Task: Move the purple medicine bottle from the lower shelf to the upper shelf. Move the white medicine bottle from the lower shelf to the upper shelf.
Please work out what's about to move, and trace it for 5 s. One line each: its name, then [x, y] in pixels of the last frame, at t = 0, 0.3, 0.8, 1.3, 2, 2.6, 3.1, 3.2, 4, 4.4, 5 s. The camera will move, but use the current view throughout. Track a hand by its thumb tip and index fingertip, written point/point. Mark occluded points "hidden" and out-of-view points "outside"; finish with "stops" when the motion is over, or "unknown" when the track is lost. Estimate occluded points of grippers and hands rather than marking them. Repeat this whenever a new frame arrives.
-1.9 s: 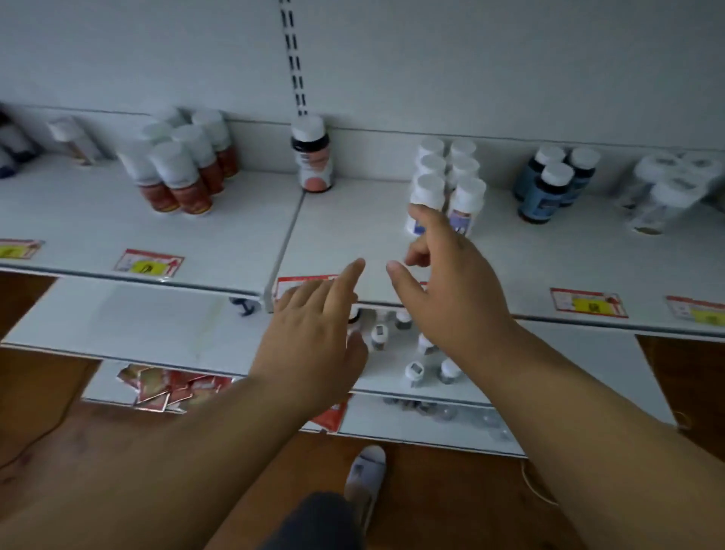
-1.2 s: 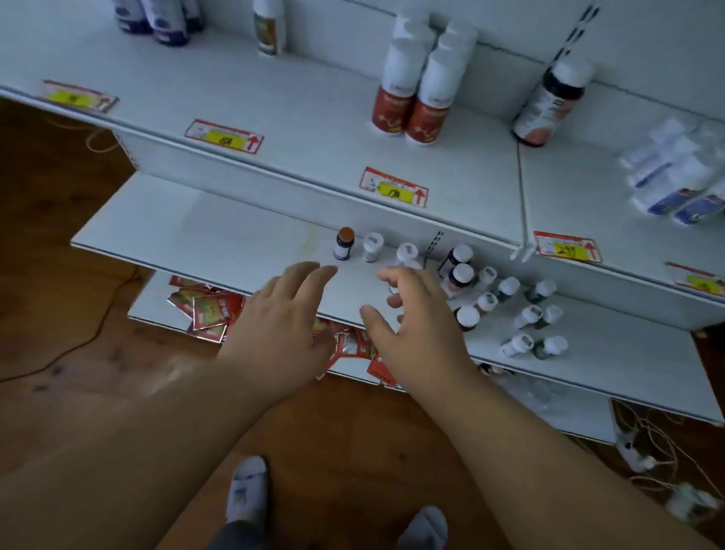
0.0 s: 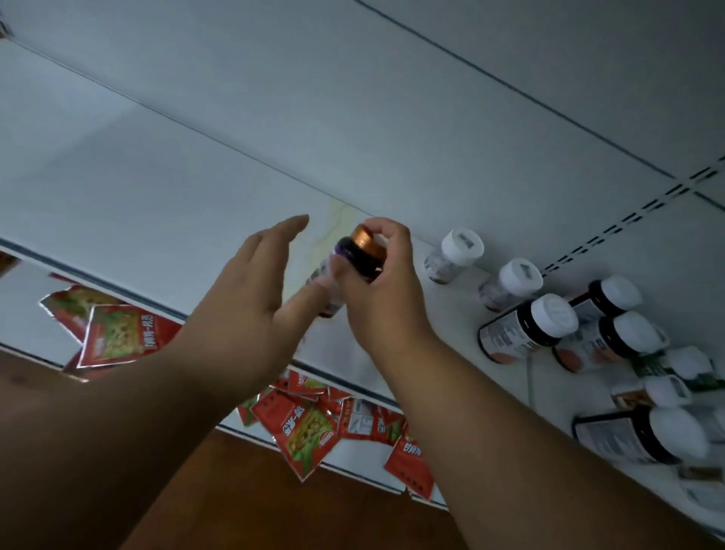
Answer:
purple medicine bottle with copper cap: [346, 270] [240, 315] hidden hidden hidden hidden hidden hidden hidden hidden hidden
white medicine bottle with gold-trimmed label: [453, 255] [453, 255] [453, 255] [453, 255] [453, 255] [453, 255] [453, 255] [453, 255] [453, 255] [456, 273] [411, 281]
right hand: [335, 251]/[360, 220] [158, 251]/[208, 157] unknown

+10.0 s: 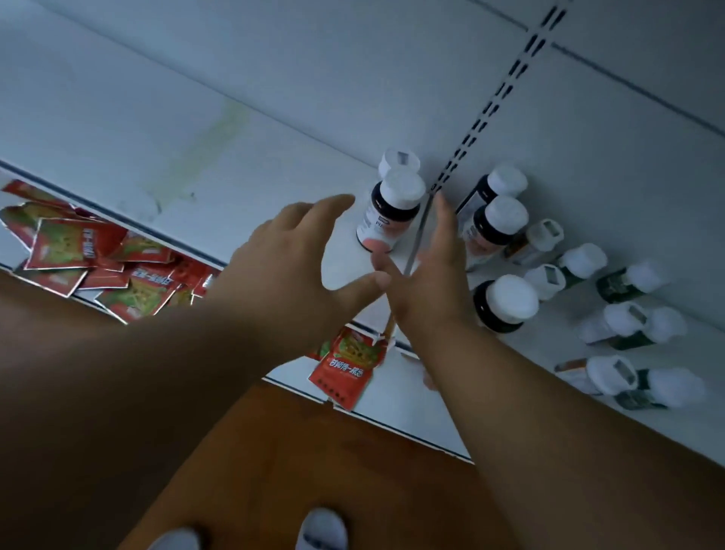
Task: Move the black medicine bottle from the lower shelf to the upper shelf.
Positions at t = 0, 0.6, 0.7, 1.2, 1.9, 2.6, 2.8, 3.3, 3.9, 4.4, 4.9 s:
black medicine bottle with pink label and white cap: [391, 210] [359, 244] [344, 276] hidden hidden hidden hidden outside hidden hidden hidden
left hand: [394, 279]/[358, 186] [348, 283]/[331, 195] [333, 325]/[322, 229] unknown
right hand: [376, 252]/[437, 190] [344, 242]/[389, 205] [331, 269]/[378, 231] unknown

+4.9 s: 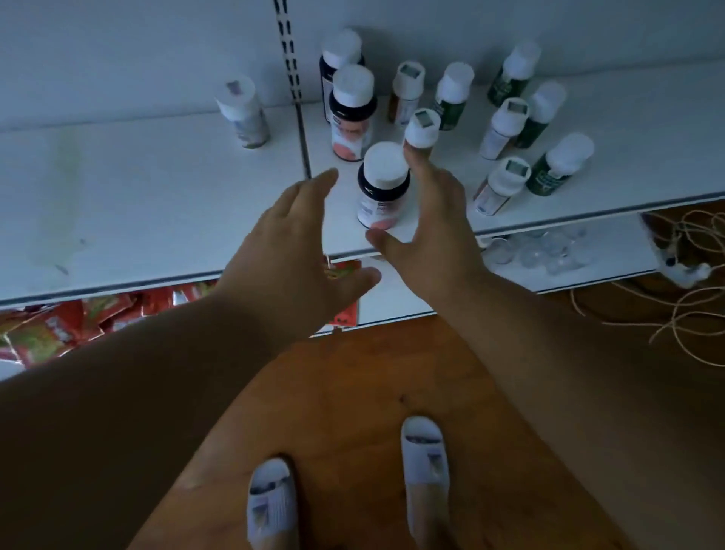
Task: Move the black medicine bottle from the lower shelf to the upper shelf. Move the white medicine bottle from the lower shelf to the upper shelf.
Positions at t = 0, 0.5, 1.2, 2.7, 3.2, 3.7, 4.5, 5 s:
black medicine bottle with pink label and white cap: [383, 186] [387, 229] hidden outside outside stops
white medicine bottle with gold-trimmed label: [242, 111] [242, 111] [242, 111] [242, 111] [242, 111] [242, 111] [291, 108] [325, 235]
left hand: [382, 280]/[340, 168] [405, 283]/[337, 193] unknown
right hand: [374, 236]/[411, 155] [367, 232]/[396, 166] unknown

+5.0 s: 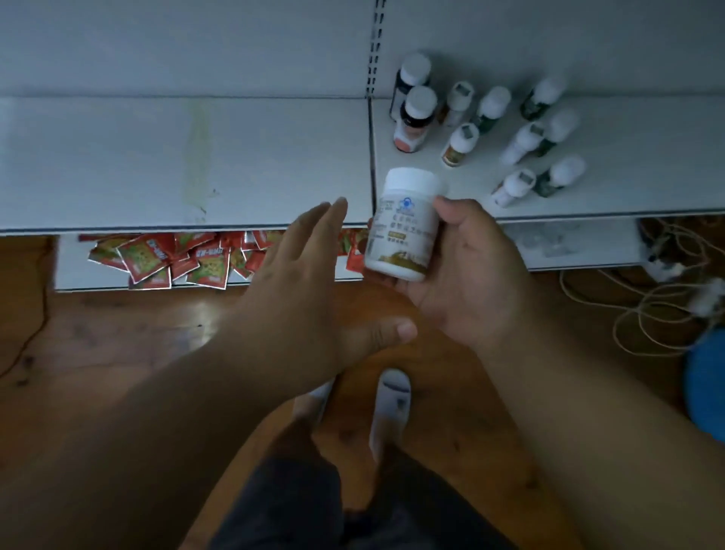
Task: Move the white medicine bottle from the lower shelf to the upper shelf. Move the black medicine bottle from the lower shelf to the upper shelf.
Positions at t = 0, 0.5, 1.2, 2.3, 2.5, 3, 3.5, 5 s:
white medicine bottle with gold-trimmed label: [404, 223] hidden hidden outside stops
black medicine bottle with pink label and white cap: [413, 118] [413, 118] [413, 118] [413, 118] [413, 118] [413, 118] [413, 118] [547, 213]

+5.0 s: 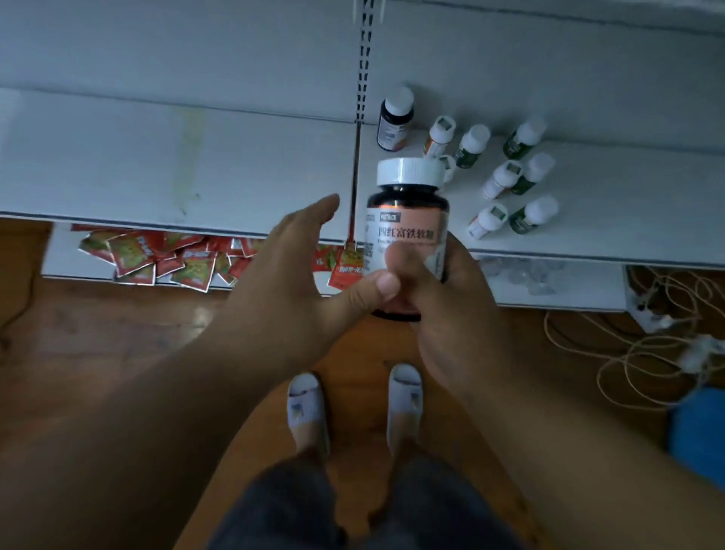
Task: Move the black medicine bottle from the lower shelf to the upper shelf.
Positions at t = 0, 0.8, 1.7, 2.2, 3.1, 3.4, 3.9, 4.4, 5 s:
black medicine bottle with pink label and white cap: [395, 118] [395, 118] [395, 118] [395, 118] [395, 118] [413, 112] [390, 157] [400, 329] outside

